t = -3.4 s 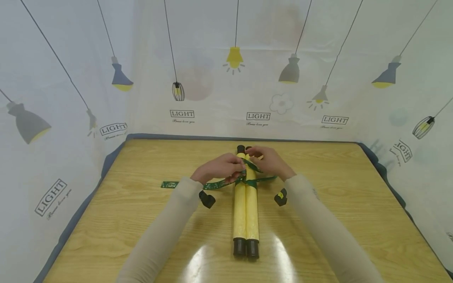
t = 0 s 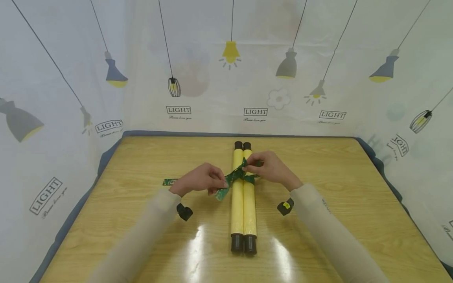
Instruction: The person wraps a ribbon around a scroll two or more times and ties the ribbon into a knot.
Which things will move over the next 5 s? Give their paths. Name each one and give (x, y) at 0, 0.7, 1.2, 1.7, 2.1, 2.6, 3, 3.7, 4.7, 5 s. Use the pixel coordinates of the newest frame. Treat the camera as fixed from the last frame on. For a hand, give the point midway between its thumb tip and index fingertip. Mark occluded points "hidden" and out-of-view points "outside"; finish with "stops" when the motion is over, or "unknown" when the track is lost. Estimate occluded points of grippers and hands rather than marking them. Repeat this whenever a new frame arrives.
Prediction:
left hand: (227, 184) (253, 194) (238, 173) (239, 166) (239, 165) (235, 163) (234, 162) (231, 162) (221, 162) (221, 167)
right hand: (245, 169) (245, 168) (242, 168) (240, 168) (238, 168) (247, 175) (252, 185) (270, 191) (291, 211) (288, 201)

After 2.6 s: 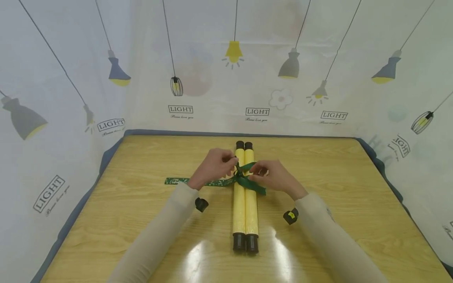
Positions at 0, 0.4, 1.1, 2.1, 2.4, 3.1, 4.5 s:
left hand: (238, 162) (236, 162) (233, 162) (223, 161) (223, 166) (240, 173) (245, 174)
right hand: (249, 175) (254, 185) (272, 191) (293, 211) (289, 201) (267, 174) (249, 170)

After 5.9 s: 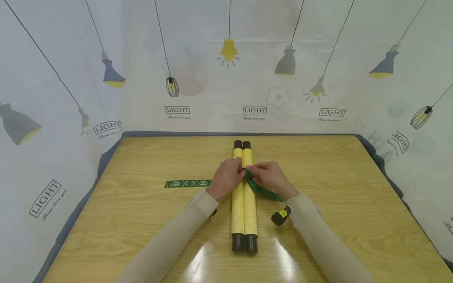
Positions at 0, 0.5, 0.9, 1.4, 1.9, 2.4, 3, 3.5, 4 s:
left hand: (242, 170) (238, 166) (234, 158) (231, 164) (226, 163) (231, 167) (226, 166) (217, 172) (214, 173)
right hand: (247, 168) (249, 168) (250, 167) (252, 167) (266, 165) (267, 169) (274, 170) (279, 174) (281, 177)

